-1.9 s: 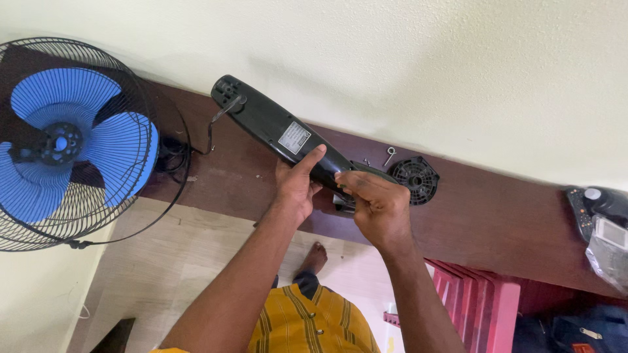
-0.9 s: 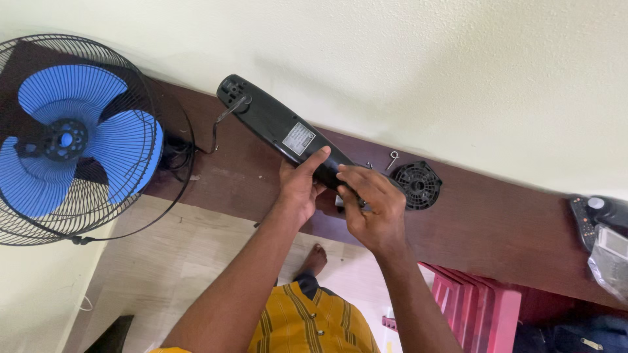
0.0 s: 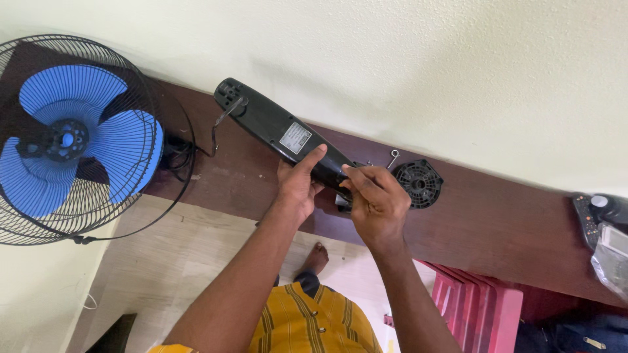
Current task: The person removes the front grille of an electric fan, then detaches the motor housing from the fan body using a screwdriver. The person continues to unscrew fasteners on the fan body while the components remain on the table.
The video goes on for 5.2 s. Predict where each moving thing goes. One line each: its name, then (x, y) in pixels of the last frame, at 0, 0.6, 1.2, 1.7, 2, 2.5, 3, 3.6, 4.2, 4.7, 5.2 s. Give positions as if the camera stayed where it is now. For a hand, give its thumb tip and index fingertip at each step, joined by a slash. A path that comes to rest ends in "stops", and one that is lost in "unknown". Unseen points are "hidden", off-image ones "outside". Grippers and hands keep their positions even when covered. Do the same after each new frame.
right hand: (350, 179)/(346, 164) (352, 184)/(336, 170) (345, 178)/(340, 166) (341, 184)/(334, 168) (335, 187)/(338, 176) (340, 185)/(336, 172) (335, 183)/(335, 166) (343, 182)/(330, 168) (345, 183)/(342, 167) (335, 185)/(341, 170) (334, 183)/(337, 172)

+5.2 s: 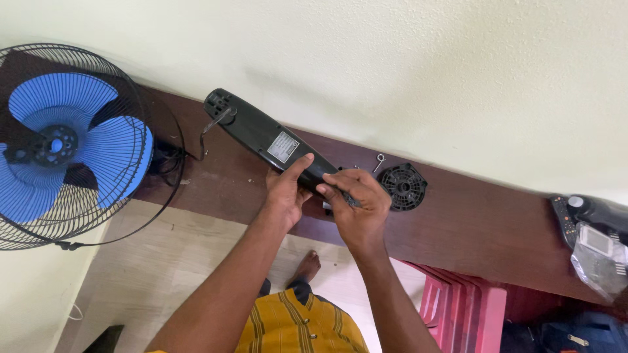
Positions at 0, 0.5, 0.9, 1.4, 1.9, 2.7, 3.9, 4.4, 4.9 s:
green-handled screwdriver: (333, 188) (336, 184) (337, 185) (330, 190) (348, 167) hidden (294, 156) (283, 161) (276, 164)
left hand: (308, 158)/(297, 154) (309, 159)/(294, 154) (309, 158)/(292, 155) (309, 157)/(297, 153) (308, 158)/(291, 152) (245, 135)/(258, 136) (262, 131)/(257, 134) (251, 127)/(254, 132) (253, 128)/(248, 136)
right hand: (323, 185)/(327, 174) (331, 186)/(334, 172) (326, 188)/(332, 175) (332, 181)/(334, 171) (335, 160)/(337, 149) (312, 198)/(320, 163) (295, 151)/(306, 141) (282, 164)/(296, 156) (279, 165)/(288, 161)

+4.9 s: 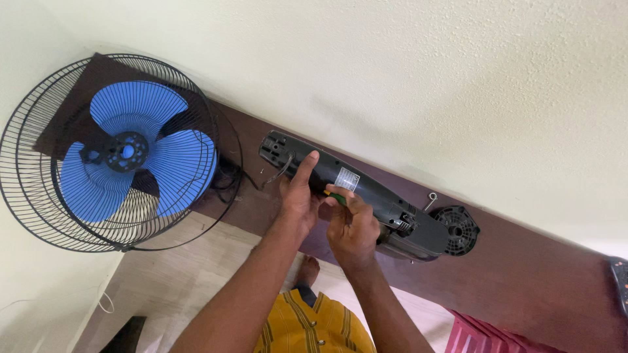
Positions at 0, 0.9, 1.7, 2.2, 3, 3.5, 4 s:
green-handled screwdriver: (336, 196) (335, 200) (337, 194) (332, 194) (329, 192) (316, 205) (304, 217)
left hand: (314, 156)/(304, 161) (319, 157)/(305, 160) (319, 158)/(309, 161) (318, 160)/(312, 163) (316, 157)/(308, 163) (314, 157)/(310, 160) (307, 153)/(324, 164)
right hand: (337, 197)/(348, 196) (336, 199)/(343, 203) (341, 194)/(345, 187) (346, 193)/(334, 179) (336, 187)/(336, 186) (332, 187)/(330, 179) (314, 210)/(306, 187)

